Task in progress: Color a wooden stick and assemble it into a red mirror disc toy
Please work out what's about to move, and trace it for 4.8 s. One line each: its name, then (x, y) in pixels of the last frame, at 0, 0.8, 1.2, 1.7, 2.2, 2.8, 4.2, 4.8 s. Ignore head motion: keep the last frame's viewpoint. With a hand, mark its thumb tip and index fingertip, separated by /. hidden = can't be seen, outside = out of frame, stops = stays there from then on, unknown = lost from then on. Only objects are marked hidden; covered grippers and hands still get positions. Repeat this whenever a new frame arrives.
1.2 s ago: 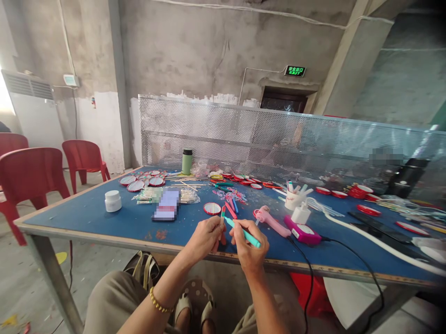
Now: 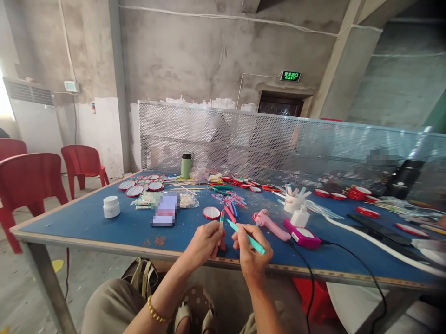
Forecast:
teal marker: (247, 238) (249, 236) (246, 234) (247, 234) (248, 234) (260, 219) (240, 211) (240, 211)
right hand: (241, 227)/(237, 230) (241, 225)/(236, 230) (239, 226)/(234, 229) (239, 225)/(234, 230) (242, 224)/(237, 230) (256, 212)/(250, 210) (236, 201)/(236, 206) (235, 204)/(236, 209)

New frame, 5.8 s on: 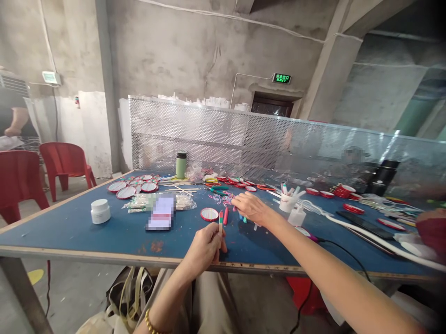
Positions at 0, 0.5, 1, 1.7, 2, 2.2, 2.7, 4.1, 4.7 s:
wooden stick with colored bands: (220, 226) (221, 226) (221, 225) (224, 218) (222, 221) (224, 222) (223, 222) (225, 226) (225, 226)
pink marker: (235, 203) (262, 223) (253, 228) (255, 229) (257, 229) (258, 232) (254, 233) (248, 238) (248, 238)
right hand: (237, 205)/(236, 209) (254, 218)/(246, 218) (244, 221)/(239, 221) (246, 219)/(245, 215) (249, 219)/(245, 222) (247, 220)/(244, 220) (243, 221)/(238, 221) (236, 228)/(232, 231) (236, 228)/(231, 231)

